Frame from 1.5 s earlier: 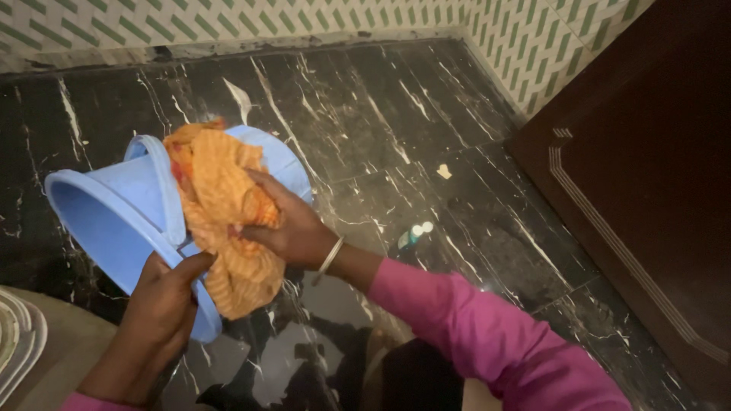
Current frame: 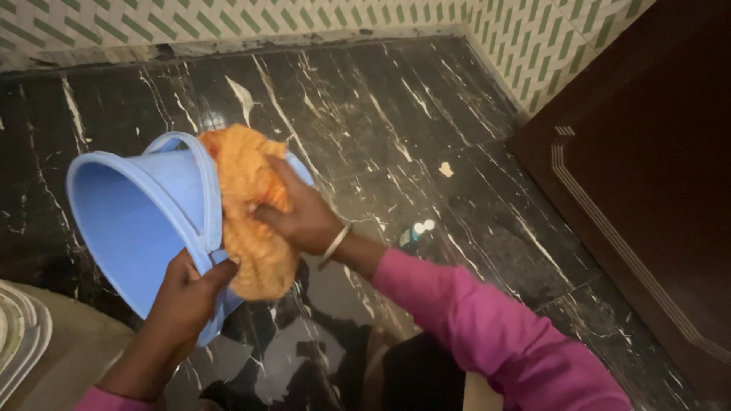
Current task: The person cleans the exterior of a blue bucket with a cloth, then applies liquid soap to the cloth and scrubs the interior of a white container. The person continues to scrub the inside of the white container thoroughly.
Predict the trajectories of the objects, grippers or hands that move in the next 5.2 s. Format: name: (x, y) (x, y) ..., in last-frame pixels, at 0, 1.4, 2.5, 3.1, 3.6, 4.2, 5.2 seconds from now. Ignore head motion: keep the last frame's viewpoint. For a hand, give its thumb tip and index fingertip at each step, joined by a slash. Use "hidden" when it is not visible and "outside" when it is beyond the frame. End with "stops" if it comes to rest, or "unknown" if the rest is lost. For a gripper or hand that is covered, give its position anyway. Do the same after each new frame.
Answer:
blue plastic bucket: (177, 228) (204, 299) (184, 229) (182, 228) (193, 235) (193, 235) (207, 240)
orange cloth: (251, 208) (233, 184) (258, 188) (254, 182) (252, 204) (281, 181) (296, 176)
left hand: (234, 262)/(237, 254) (110, 206)/(198, 193) (148, 238)/(147, 262) (160, 240)/(186, 230) (168, 245)/(201, 229) (183, 251)/(214, 234) (187, 256)/(224, 234)
right hand: (251, 210)/(266, 151) (240, 246)/(239, 172) (278, 192)/(288, 147) (258, 225)/(261, 158) (260, 206)/(267, 150) (282, 188)/(295, 140) (300, 165)/(317, 126)

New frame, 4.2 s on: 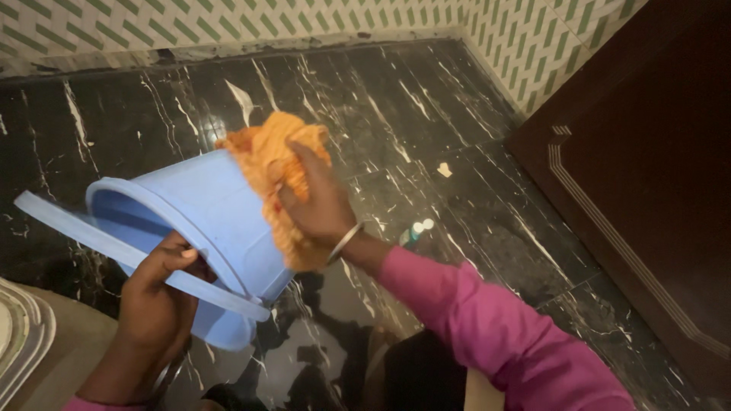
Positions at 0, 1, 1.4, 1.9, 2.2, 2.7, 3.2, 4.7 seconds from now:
blue plastic bucket: (194, 234) (208, 239) (204, 244) (204, 239) (196, 242) (189, 257) (189, 262) (201, 266)
orange cloth: (280, 180) (295, 175) (228, 210) (294, 180) (259, 188) (235, 190) (238, 199) (253, 164)
left hand: (184, 251)/(215, 233) (189, 255)/(224, 233) (186, 260)/(218, 236) (188, 256)/(223, 233) (194, 257)/(228, 233) (184, 253)/(214, 233) (192, 255)/(218, 235) (129, 313)/(196, 370)
right hand: (281, 187)/(293, 140) (298, 165)/(315, 126) (232, 241)/(235, 172) (304, 170)/(315, 134) (237, 234)/(259, 165) (248, 272)/(230, 184) (227, 289)/(234, 190) (257, 225)/(247, 169)

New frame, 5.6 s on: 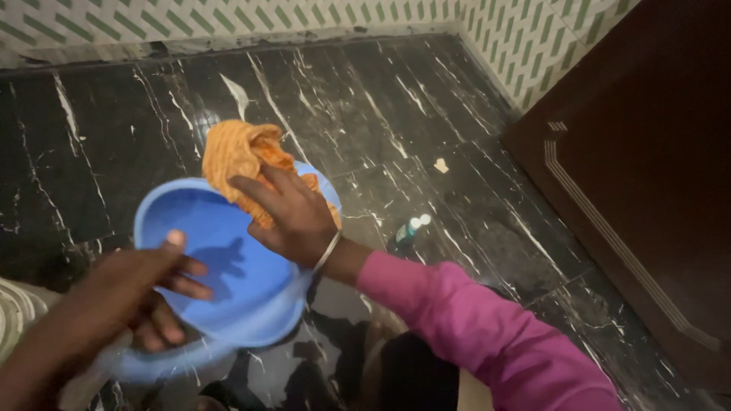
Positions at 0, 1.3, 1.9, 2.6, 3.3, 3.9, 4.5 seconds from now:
blue plastic bucket: (228, 257) (163, 240) (151, 248) (140, 246) (160, 234) (188, 287) (168, 279)
orange cloth: (246, 162) (243, 173) (220, 181) (214, 199) (217, 163) (244, 174) (189, 225)
left hand: (172, 240)/(192, 278) (161, 227)/(176, 217) (202, 240)/(217, 239) (190, 235)/(197, 217) (250, 285)/(237, 279) (259, 270)/(263, 240) (112, 217)/(151, 208)
right hand: (251, 224)/(236, 176) (253, 188)/(255, 146) (241, 209)/(238, 153) (226, 219)/(218, 156) (185, 254)/(212, 151) (238, 229)/(236, 162) (217, 298)/(190, 233)

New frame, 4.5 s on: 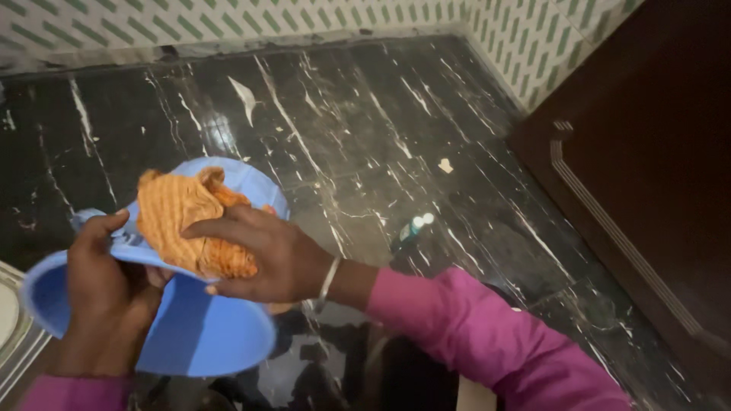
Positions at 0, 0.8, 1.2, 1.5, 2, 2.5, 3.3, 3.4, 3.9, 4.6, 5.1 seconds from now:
blue plastic bucket: (171, 274) (156, 251) (177, 235) (170, 246) (170, 254) (162, 276) (166, 272) (153, 270) (113, 268) (115, 242) (132, 193)
orange cloth: (192, 220) (209, 212) (280, 171) (278, 167) (250, 195) (237, 191) (226, 170) (218, 158) (155, 146) (224, 118) (213, 117)
left hand: (118, 212)/(156, 204) (186, 241)/(196, 230) (198, 244)/(202, 218) (220, 256)/(217, 224) (229, 258)/(231, 231) (262, 277)/(253, 259) (265, 274)/(265, 248) (235, 261)/(238, 202) (49, 141)/(103, 128) (66, 205)/(97, 186) (40, 56)/(136, 54)
right hand: (219, 293)/(193, 228) (224, 253)/(213, 184) (276, 172)/(295, 129) (265, 190)/(283, 141) (251, 191)/(263, 143) (203, 254)/(243, 167) (224, 240)/(222, 155) (222, 234)/(219, 148) (190, 245)/(150, 169) (218, 89)/(215, 43) (188, 83)/(182, 29)

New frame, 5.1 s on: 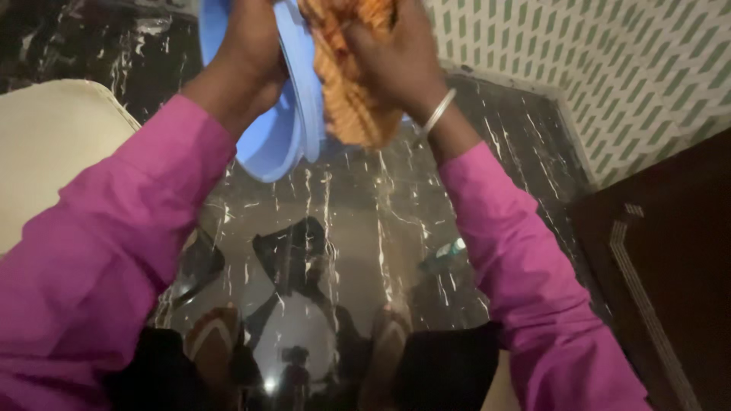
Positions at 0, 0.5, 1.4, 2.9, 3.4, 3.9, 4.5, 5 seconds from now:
blue plastic bucket: (280, 91) (260, 98) (289, 151) (259, 131) (263, 76) (217, 68) (205, 89) (205, 89)
orange cloth: (354, 63) (360, 85) (322, 163) (370, 190) (359, 186) (359, 179) (358, 179) (350, 181)
white square container: (59, 154) (59, 154) (59, 154) (59, 154) (59, 154) (59, 154) (59, 154) (154, 226)
left hand: outside (255, 38)/(278, 44) (295, 148)/(306, 157) (296, 174)/(289, 169) (270, 171)/(271, 151) (226, 145)/(220, 125) (203, 145)/(175, 110) (200, 150)/(173, 122)
right hand: (352, 29)/outside (363, 64)/(384, 21) (320, 168)/(340, 115) (372, 180)/(377, 146) (367, 183)/(372, 140) (361, 180)/(366, 135) (363, 179)/(370, 132) (353, 166)/(367, 126)

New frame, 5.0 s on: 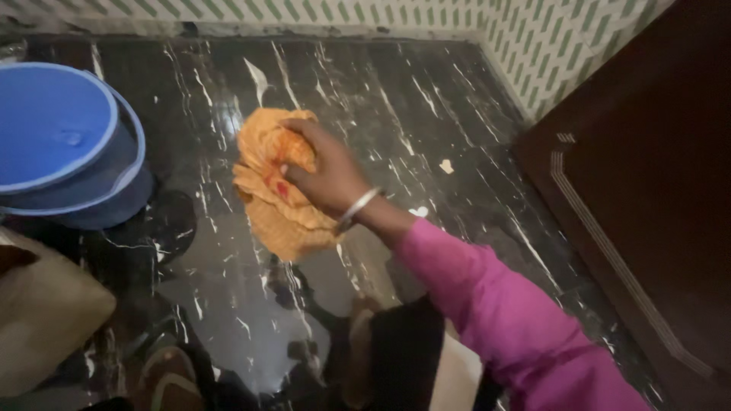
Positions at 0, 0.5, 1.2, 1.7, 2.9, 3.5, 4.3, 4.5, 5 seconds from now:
orange cloth: (283, 183) (228, 182) (240, 166) (292, 152) (310, 209) (317, 170) (246, 156) (237, 163) (225, 154)
white square container: (46, 308) outside (23, 92) (142, 99) (216, 157) (210, 146) (183, 123) stops
left hand: (108, 192)/(66, 169) (75, 177)/(44, 163) (54, 164)/(21, 147) (201, 202)/(187, 189) (248, 232)/(248, 208) (260, 210)/(250, 190) (250, 144)/(220, 108) (241, 157)/(225, 127) (227, 143)/(211, 122)
right hand: (282, 166)/(284, 120) (240, 182)/(234, 120) (256, 166)/(255, 108) (313, 119)/(316, 81) (308, 185)/(317, 160) (325, 149)/(338, 123) (381, 183)/(379, 163) (399, 191)/(396, 165) (409, 208)/(407, 197)

